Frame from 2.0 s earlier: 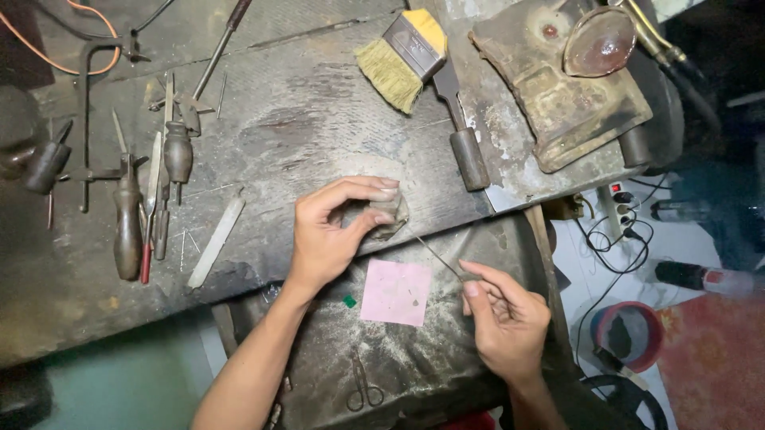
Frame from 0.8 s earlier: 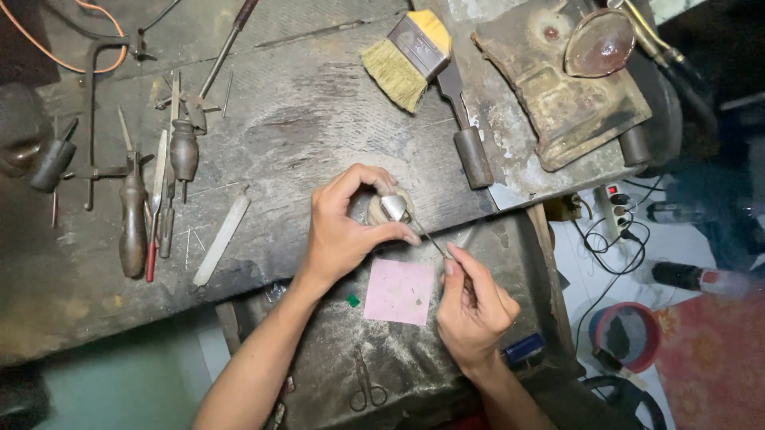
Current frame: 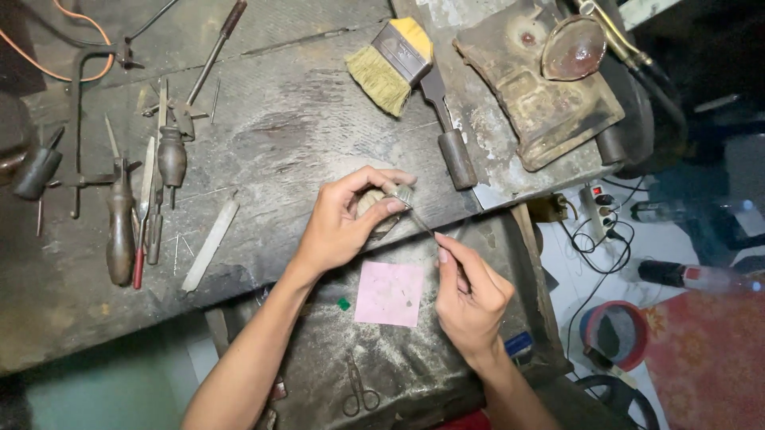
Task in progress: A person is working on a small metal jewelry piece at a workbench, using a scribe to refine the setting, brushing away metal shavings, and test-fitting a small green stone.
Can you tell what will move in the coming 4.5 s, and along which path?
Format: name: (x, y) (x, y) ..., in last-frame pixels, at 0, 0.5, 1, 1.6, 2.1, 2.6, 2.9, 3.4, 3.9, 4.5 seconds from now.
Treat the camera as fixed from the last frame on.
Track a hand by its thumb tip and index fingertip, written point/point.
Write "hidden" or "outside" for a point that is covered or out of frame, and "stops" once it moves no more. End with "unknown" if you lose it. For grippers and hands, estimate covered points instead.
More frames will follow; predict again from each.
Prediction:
thin needle file with reddish handle: (424, 227) (415, 229) (404, 218) (415, 233) (419, 237) (417, 234) (398, 206) (399, 203) (401, 207) (422, 239)
left hand: (402, 203)/(396, 197) (404, 215)/(412, 186) (402, 210)/(381, 135) (401, 215)/(368, 139) (403, 216)/(377, 144) stops
right hand: (445, 252)/(439, 238) (428, 254)/(423, 236) (425, 239)/(415, 227) (432, 252)/(425, 238) (433, 252)/(427, 241) (432, 252)/(426, 243) (417, 233)/(408, 225) (418, 234)/(412, 225) (422, 238)/(415, 228) (438, 259)/(431, 250)

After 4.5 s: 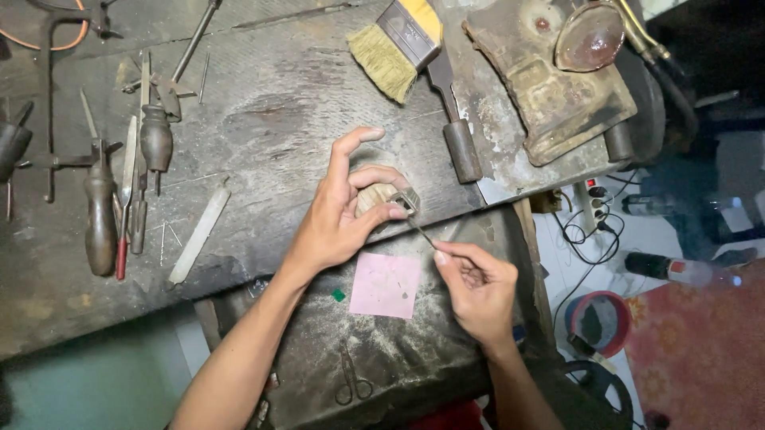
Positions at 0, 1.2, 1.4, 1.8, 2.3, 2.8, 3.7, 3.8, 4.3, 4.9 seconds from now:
thin needle file with reddish handle: (423, 234) (421, 237) (399, 197) (418, 223) (420, 224) (421, 232) (420, 229) (422, 236) (421, 236) (419, 223)
right hand: (439, 255)/(433, 246) (436, 259)/(431, 249) (419, 219)/(414, 213) (427, 242)/(422, 231) (430, 246)/(426, 233) (437, 251)/(432, 242) (433, 253)/(428, 243) (435, 261)/(430, 252) (436, 260)/(430, 249) (428, 243)/(422, 232)

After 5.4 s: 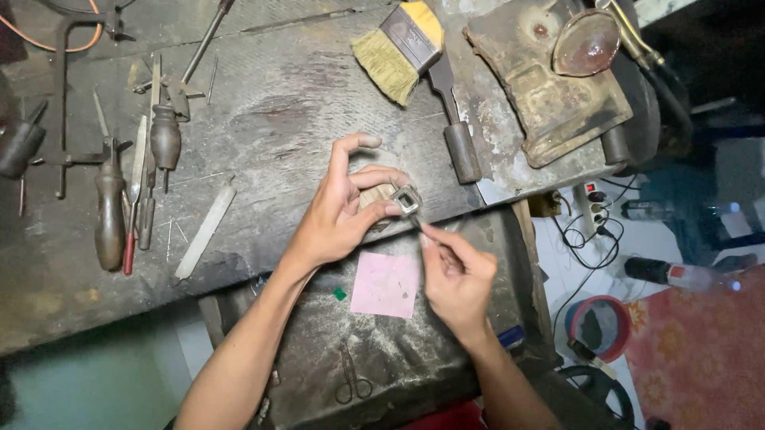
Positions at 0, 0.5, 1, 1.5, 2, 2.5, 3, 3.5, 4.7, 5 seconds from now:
thin needle file with reddish handle: (416, 222) (413, 218) (413, 215) (409, 207) (407, 203) (406, 204) (406, 201) (406, 201) (414, 230) (404, 201)
right hand: (423, 242)/(418, 231) (420, 232)/(413, 223) (420, 233)/(414, 224) (423, 230)/(417, 219) (424, 227)/(418, 220) (424, 230)/(420, 222) (425, 223)/(418, 216) (421, 224)/(414, 219) (428, 248)/(421, 237) (416, 221)/(409, 217)

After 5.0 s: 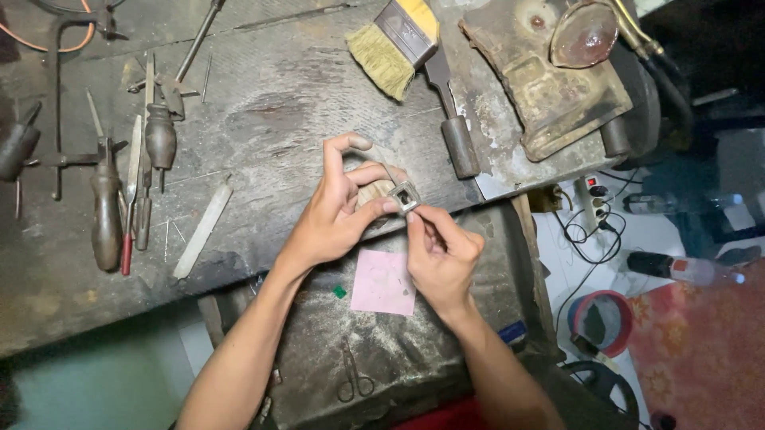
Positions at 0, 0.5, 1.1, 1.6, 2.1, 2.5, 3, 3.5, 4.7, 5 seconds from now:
thin needle file with reddish handle: (402, 196) (401, 195) (406, 218) (411, 227) (412, 230) (406, 215) (406, 217) (406, 220) (417, 227) (403, 211)
left hand: (393, 206)/(369, 154) (389, 205)/(360, 147) (394, 204)/(362, 154) (396, 204)/(363, 155) (397, 205)/(365, 160) (398, 203)/(367, 158) (398, 203)/(368, 163) (394, 203)/(367, 163) (396, 206)/(370, 167) (393, 203)/(365, 171)
right hand: (414, 216)/(407, 213) (414, 215)/(405, 212) (416, 245)/(416, 226) (423, 252)/(420, 234) (421, 256)/(422, 237) (415, 242)/(415, 224) (418, 243)/(416, 223) (423, 241)/(416, 228) (426, 244)/(423, 235) (418, 235)/(411, 224)

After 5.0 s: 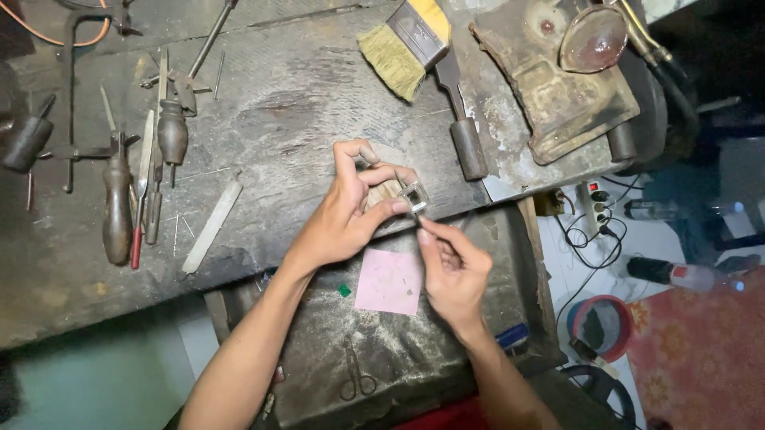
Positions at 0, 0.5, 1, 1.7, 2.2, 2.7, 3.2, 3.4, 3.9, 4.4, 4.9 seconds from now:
silver ring with square setting: (415, 197) (414, 197) (416, 199) (390, 184) (330, 196) (330, 196) (330, 196) (330, 196) (330, 196) (375, 151) (351, 152)
thin needle file with reddish handle: (414, 209) (412, 208) (415, 211) (450, 240) (416, 204) (405, 223) stops
left hand: (403, 202)/(376, 169) (403, 202)/(376, 168) (407, 204)/(377, 169) (392, 191)/(369, 163) (356, 251)/(354, 243) (470, 315)/(454, 281) (272, 342)/(357, 264) (394, 288)/(427, 284) (348, 225)/(336, 186) (385, 161)/(363, 121) (356, 161)/(337, 124)
right hand: (426, 234)/(419, 223) (422, 234)/(416, 225) (422, 239)/(416, 228) (462, 260)/(456, 250) (433, 226)/(440, 214) (486, 262)/(432, 265) (434, 299)/(417, 266) (461, 329)/(389, 280) (419, 232)/(396, 220) (400, 157)/(394, 140) (406, 76)/(456, 0)

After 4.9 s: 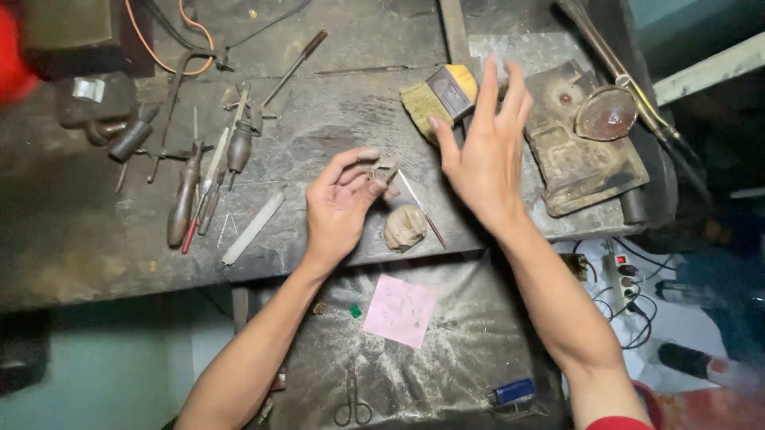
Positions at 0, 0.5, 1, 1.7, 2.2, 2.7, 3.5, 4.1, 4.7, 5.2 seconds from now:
silver ring with square setting: (382, 174) (365, 176) (385, 188) (371, 166) (364, 165) (383, 169) (396, 188) (401, 186) (406, 193) (408, 193)
yellow-topped bristle brush: (440, 100) (412, 163) (402, 167) (469, 138) (481, 132) stops
small green stone: (355, 311) (355, 311) (355, 311) (355, 311) hidden hidden (400, 187) (403, 185) (408, 192) (409, 192)
left hand: (385, 182)/(374, 151) (384, 181)/(377, 150) (399, 199)/(380, 167) (363, 167)/(370, 149) (369, 172)/(365, 153) (388, 189)/(371, 144) (397, 200)/(391, 165) (399, 200)/(393, 166) (401, 207)/(398, 171) (402, 203)/(402, 180)
right hand: (437, 120)/(484, 66) (438, 153)/(451, 127) (432, 161)/(420, 143) (485, 129)/(498, 99) (380, 324)/(357, 309) (374, 313)/(359, 317) (407, 193)/(407, 194) (418, 195)/(416, 194) (414, 202)/(419, 189) (413, 200)/(419, 184)

